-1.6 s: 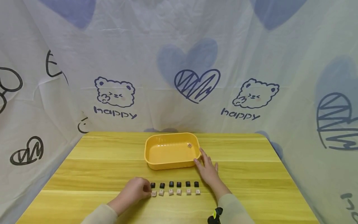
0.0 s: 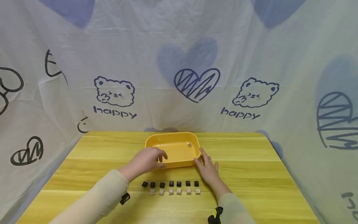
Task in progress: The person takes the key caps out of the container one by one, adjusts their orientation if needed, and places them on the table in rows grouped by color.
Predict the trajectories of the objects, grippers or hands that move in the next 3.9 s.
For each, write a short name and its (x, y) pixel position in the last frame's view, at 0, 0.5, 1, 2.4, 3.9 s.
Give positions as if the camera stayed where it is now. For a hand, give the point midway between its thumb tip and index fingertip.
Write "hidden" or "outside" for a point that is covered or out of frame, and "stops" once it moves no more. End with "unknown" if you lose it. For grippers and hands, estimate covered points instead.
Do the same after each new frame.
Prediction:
white key cap: (190, 145) (190, 145) hidden hidden (151, 183)
left hand: (166, 161) (181, 149) (186, 146) (184, 149) (153, 180)

